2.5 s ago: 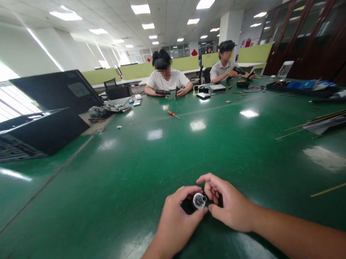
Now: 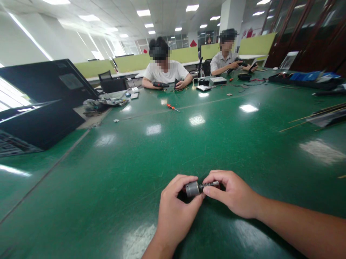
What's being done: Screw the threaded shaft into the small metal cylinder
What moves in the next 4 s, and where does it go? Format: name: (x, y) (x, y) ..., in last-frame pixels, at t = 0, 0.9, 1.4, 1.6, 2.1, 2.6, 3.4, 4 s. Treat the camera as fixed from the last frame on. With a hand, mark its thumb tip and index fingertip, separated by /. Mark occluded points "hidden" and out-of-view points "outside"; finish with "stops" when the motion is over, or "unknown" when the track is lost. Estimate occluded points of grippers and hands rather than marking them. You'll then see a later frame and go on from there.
small metal cylinder with shaft: (193, 189) (194, 190) (194, 190) (193, 190) (195, 196) (196, 199) (188, 186) (184, 182)
small metal coil spring: (208, 186) (208, 188) (208, 188) (207, 188) (201, 189) (202, 194) (202, 181) (216, 164)
left hand: (201, 192)/(200, 182) (203, 194)/(202, 185) (203, 195)/(203, 186) (202, 194)/(203, 185) (204, 195)/(208, 192) (199, 203)/(205, 179) (200, 189)/(194, 180) (193, 181)/(185, 172)
right hand: (204, 191)/(202, 192) (204, 194)/(204, 195) (204, 194)/(204, 195) (204, 195)/(204, 195) (204, 196)/(209, 203) (203, 201)/(207, 203) (206, 180)/(209, 185) (218, 159)/(217, 172)

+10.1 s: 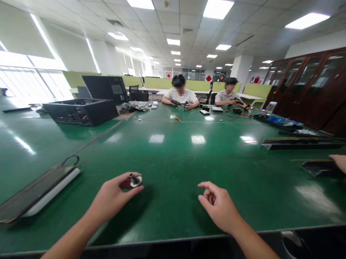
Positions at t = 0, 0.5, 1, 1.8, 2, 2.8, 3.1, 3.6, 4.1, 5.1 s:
small metal cylinder with shaft: (136, 181) (179, 164) (179, 166) (180, 167) stops
left hand: (144, 187)/(142, 180) (185, 169)/(185, 163) (184, 171)/(185, 164) stops
right hand: (201, 198)/(197, 190) (191, 154)/(189, 157) (189, 159)/(188, 160) (188, 164)/(187, 167) (189, 163)/(187, 168) (188, 169)/(187, 171) (189, 171)/(189, 171) (189, 170)/(189, 171) (190, 171)/(190, 171) (192, 171)/(193, 171)

